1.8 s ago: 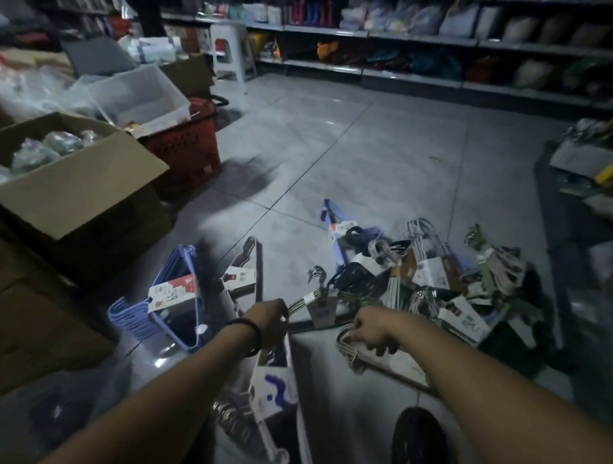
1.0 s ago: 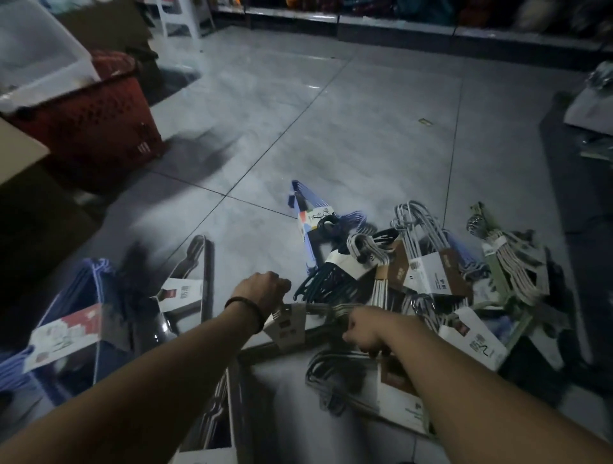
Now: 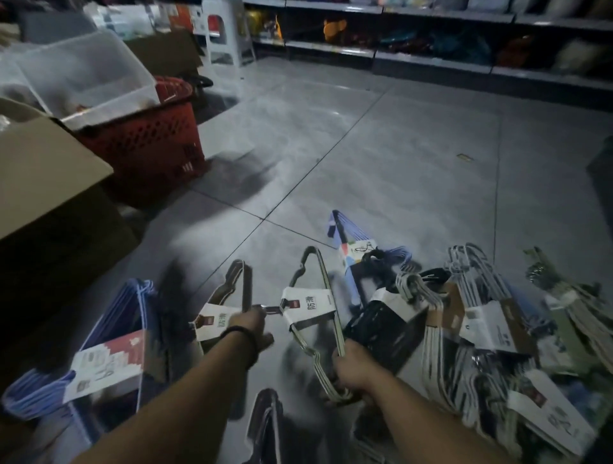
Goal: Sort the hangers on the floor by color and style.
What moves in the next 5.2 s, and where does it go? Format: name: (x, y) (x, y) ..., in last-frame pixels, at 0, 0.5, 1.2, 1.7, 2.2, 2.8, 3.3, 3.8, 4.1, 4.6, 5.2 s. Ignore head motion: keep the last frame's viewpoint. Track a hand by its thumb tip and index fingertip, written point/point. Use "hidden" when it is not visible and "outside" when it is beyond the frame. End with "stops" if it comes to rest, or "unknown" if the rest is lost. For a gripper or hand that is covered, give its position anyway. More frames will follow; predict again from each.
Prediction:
beige hanger bundle with white label: (586, 311) (586, 311) (586, 311) (586, 311) (602, 314) (562, 230) (317, 215) (228, 225) (226, 251) (225, 302) (220, 316)
left hand: (269, 316)/(263, 317) (291, 329)/(296, 326) (350, 324)/(354, 325) (587, 380)/(567, 373) outside/(610, 353) (598, 297)/(572, 285) (304, 295)/(294, 279) (167, 291)/(166, 273) (95, 257)/(113, 262) (193, 355)/(193, 325) (211, 378)/(203, 358)
right hand: (335, 358)/(332, 358) (314, 344)/(315, 340) (400, 340)/(386, 318) outside outside (576, 343)/(591, 340) (377, 252)/(395, 224) (220, 260)/(224, 265) (224, 271)/(229, 273) (228, 311)/(228, 316) (233, 333)/(230, 336)

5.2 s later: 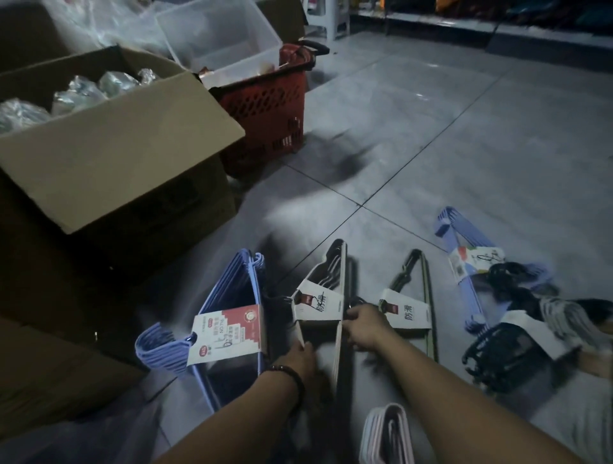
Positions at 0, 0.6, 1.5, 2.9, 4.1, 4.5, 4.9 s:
olive green hanger bundle with white label: hidden hidden outside (441, 301) (407, 306) stops
left hand: (319, 371)/(306, 344) (552, 417)/(518, 403) outside (387, 282)/(377, 290) (422, 353)/(418, 359) (518, 338)/(497, 332) outside
right hand: (343, 326)/(339, 328) outside outside (465, 328)/(466, 306) (446, 385)/(444, 374) outside outside

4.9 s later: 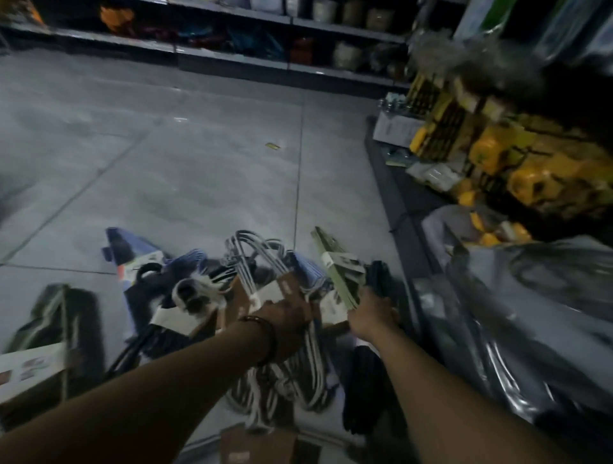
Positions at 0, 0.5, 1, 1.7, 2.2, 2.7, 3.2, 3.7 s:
olive green hanger bundle with white label: (342, 267) (346, 270) (291, 193) outside outside outside outside (9, 343)
left hand: (302, 328)/(298, 311) (317, 329)/(310, 330) (252, 251)/(254, 267) outside outside unknown
right hand: (354, 313)/(363, 289) (339, 308)/(342, 312) (317, 262)/(324, 270) outside unknown

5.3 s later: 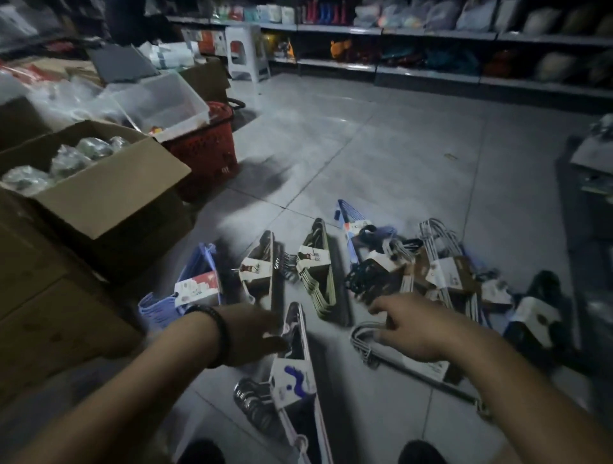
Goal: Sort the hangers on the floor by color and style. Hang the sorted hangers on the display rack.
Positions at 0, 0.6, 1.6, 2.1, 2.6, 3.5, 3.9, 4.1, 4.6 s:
left hand: (289, 337)/(290, 317) (223, 225)/(234, 232) outside outside outside outside outside outside (380, 193)/(383, 196)
right hand: (363, 324)/(364, 311) (363, 204)/(363, 211) outside outside outside outside outside outside/(367, 17) (368, 188)/(347, 204)

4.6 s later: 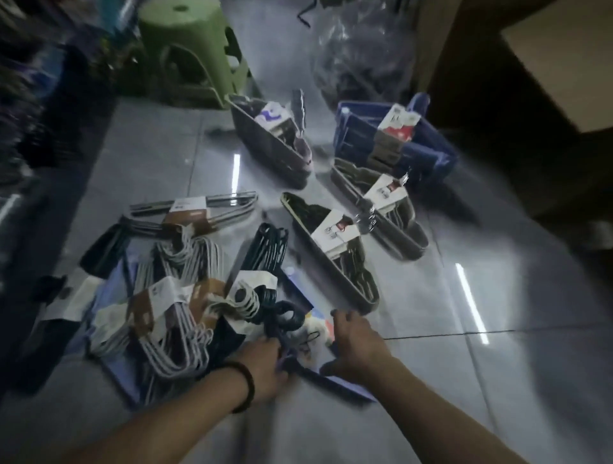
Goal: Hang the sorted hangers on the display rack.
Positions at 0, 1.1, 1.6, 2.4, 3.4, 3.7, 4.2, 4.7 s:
light blue hanger bundle with colorful label: (320, 332) (403, 300) (455, 309) (459, 326) stops
dark teal hanger bundle with white label: (253, 290) (258, 294) (268, 301) (283, 348) (292, 346) (316, 339) (316, 364) (316, 364)
gray hanger bundle with brown label: (205, 301) (205, 301) (205, 301) (205, 301) (241, 364) (282, 372) (274, 366) (269, 353)
left hand: (287, 372)/(278, 367) (296, 329)/(290, 309) (297, 329)/(300, 318) (301, 335)/(308, 311) (277, 362)/(277, 350) (293, 352)/(297, 342) (261, 351)/(264, 345) (214, 362)/(205, 320)
right hand: (316, 370)/(335, 312) (408, 365)/(378, 296) (426, 332)/(456, 301) (322, 321)/(333, 317) (332, 304)/(338, 312) (369, 317)/(380, 316) (285, 359)/(277, 385) (276, 358)/(288, 368)

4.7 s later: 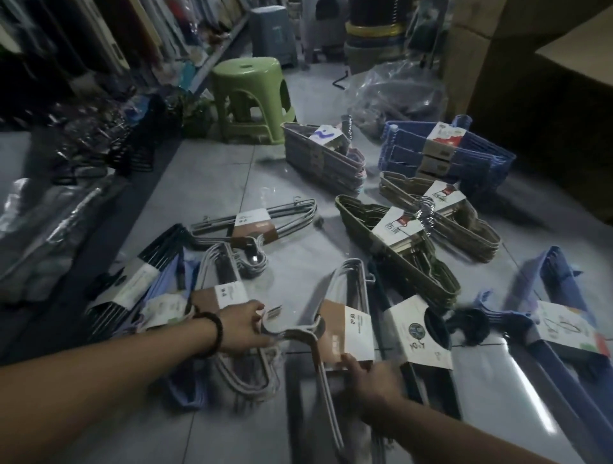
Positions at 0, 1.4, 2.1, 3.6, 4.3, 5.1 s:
gray hanger bundle with brown label: (345, 334) (347, 359) (347, 359) (347, 359) (347, 359) hidden
gray hanger bundle with brown label: (220, 299) (286, 279) (327, 275) (346, 339) (339, 326) (367, 347)
gray hanger bundle with brown label: (254, 225) (254, 225) (254, 225) (253, 225) (260, 222) (306, 201)
left hand: (283, 340)/(265, 306) (296, 317)/(325, 289) (286, 309)/(287, 302) (258, 276)/(247, 263) (280, 259)/(272, 254) (323, 137)/(305, 148)
right hand: (345, 355)/(358, 373) (325, 323)/(328, 292) (366, 346)/(373, 347) (313, 341)/(335, 287) (310, 336)/(339, 302) (332, 245)/(356, 215)

